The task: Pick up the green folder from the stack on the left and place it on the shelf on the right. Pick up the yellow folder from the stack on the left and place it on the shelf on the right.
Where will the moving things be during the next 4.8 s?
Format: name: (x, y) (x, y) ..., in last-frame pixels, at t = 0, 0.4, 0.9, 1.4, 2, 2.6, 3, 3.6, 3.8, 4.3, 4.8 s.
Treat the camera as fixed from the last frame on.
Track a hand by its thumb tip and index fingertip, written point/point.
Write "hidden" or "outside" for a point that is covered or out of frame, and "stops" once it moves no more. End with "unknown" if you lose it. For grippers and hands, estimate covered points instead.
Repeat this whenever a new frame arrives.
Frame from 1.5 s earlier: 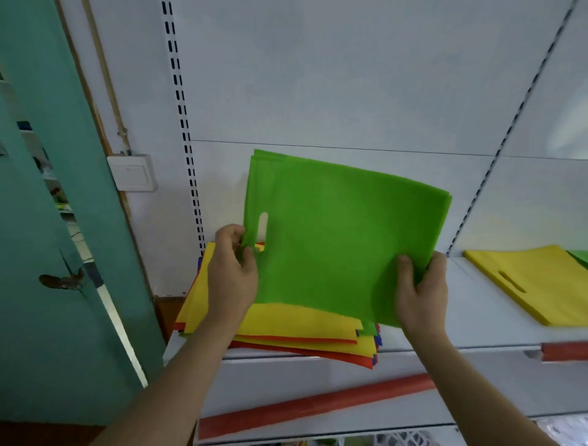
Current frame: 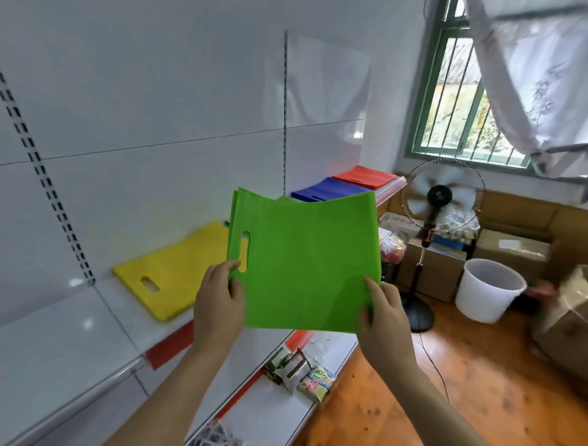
green folder with handle slot: (305, 262) (317, 220) (294, 215) (286, 221) (283, 225) (287, 218) stops
left hand: (232, 281)/(236, 265) (264, 236)/(265, 225) (260, 237)/(255, 225) (263, 237)/(252, 230) (264, 239)/(255, 243) (264, 241)/(244, 241) (203, 300)/(163, 305) outside outside unknown
right hand: (367, 315)/(365, 284) (370, 250)/(366, 228) (339, 219)/(331, 206) (323, 217)/(315, 207) (308, 222)/(310, 221) (294, 224)/(285, 216) (242, 272)/(227, 262) outside outside outside outside

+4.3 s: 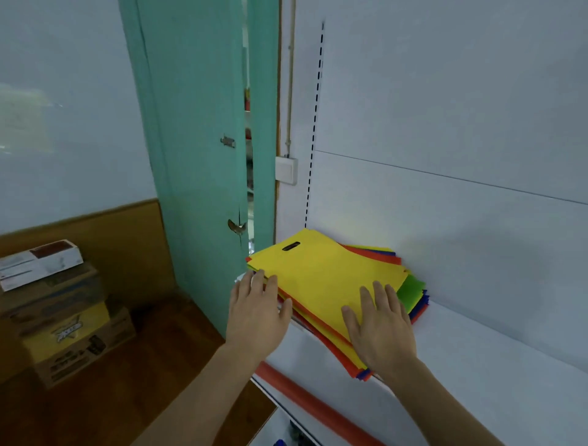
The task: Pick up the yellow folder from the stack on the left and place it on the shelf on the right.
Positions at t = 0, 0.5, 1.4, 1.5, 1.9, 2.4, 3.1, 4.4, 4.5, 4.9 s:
yellow folder with handle slot: (328, 279) (330, 280) (348, 290) (349, 291) (361, 298) (377, 283) (415, 267) outside outside outside
left hand: (291, 297)/(275, 275) (297, 282)/(292, 260) (309, 283)/(294, 252) (308, 284)/(294, 257) (312, 292)/(313, 264) (315, 262)/(310, 243) (320, 244)/(327, 236) outside outside outside
right hand: (346, 309)/(364, 289) (332, 307)/(360, 300) (391, 319)/(404, 305) (390, 320)/(390, 320) (386, 327)/(396, 313) (407, 298)/(404, 294) (435, 346)/(442, 325) unknown

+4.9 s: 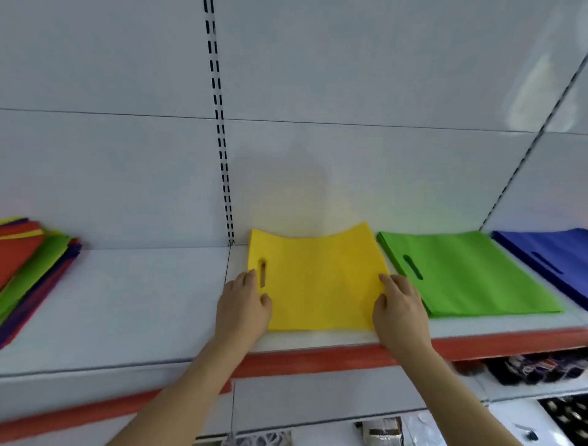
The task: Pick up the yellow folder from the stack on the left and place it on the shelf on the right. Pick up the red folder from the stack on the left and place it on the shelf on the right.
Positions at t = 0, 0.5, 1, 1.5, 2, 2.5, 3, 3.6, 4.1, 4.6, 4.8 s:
yellow folder with handle slot: (317, 280) (311, 278) (318, 259) stops
red folder with handle slot: (14, 257) (14, 257) (14, 257) (14, 257) (14, 257) (14, 257) outside outside outside outside outside
left hand: (262, 295)/(253, 277) (284, 301)/(260, 293) (272, 299)/(245, 281) (128, 347)/(96, 321) outside outside outside outside outside outside outside
right hand: (385, 302)/(385, 281) (373, 299)/(383, 299) (361, 293)/(374, 274) (235, 332)/(251, 297) outside/(26, 333) outside outside outside/(14, 307) (9, 310)/(23, 294) (22, 307)/(34, 290) (29, 307)/(42, 294)

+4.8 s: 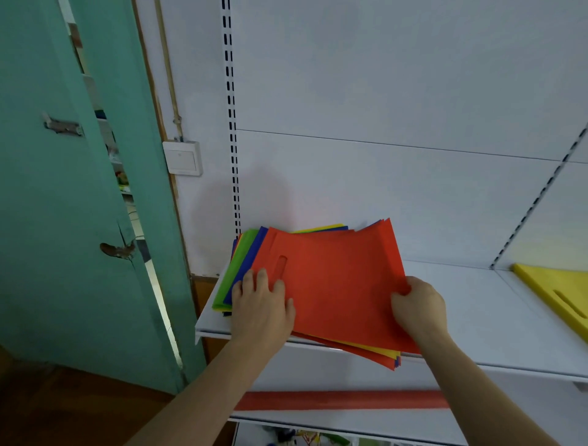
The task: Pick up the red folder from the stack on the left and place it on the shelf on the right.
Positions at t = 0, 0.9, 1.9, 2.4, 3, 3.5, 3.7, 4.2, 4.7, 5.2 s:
red folder with handle slot: (333, 285) (350, 286) outside outside outside outside outside outside outside outside
left hand: (290, 300)/(279, 288) (305, 303)/(278, 267) (482, 280)/(484, 272) outside outside outside outside outside outside outside
right hand: (401, 299)/(397, 290) (423, 299)/(426, 289) outside outside outside outside outside outside outside outside

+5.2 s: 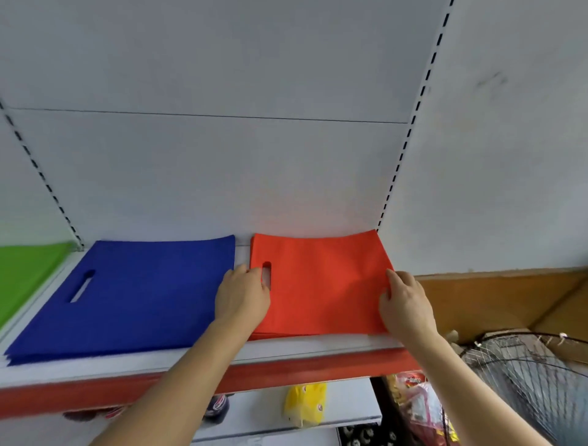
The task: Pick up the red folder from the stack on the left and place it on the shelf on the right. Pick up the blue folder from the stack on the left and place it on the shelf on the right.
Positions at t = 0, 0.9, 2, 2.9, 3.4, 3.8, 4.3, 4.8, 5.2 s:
red folder with handle slot: (322, 285) (323, 273) stops
left hand: (259, 281)/(256, 285) (241, 286)/(220, 269) outside unknown
right hand: (389, 296)/(391, 278) (330, 287)/(339, 264) outside unknown

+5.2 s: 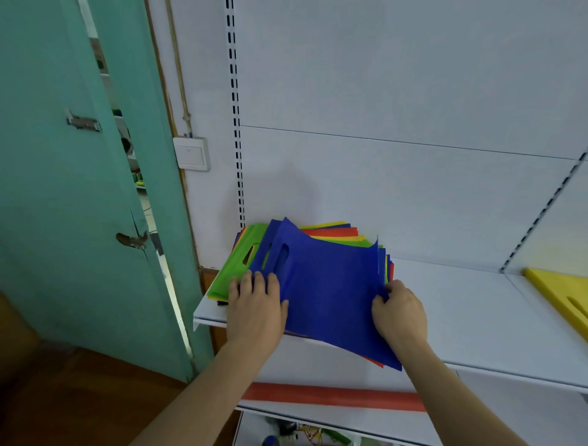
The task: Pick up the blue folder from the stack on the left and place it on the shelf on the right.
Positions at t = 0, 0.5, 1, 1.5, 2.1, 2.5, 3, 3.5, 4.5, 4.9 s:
blue folder with handle slot: (329, 290) (343, 287) (363, 261) (367, 235) (493, 301) outside outside outside outside outside
left hand: (286, 301)/(269, 276) (305, 301)/(285, 270) (301, 274)/(285, 251) (292, 237)/(294, 220) (394, 269)/(401, 249) outside outside outside outside outside
right hand: (384, 300)/(386, 295) (390, 299)/(386, 302) (417, 265)/(420, 266) (424, 276)/(428, 270) outside outside unknown

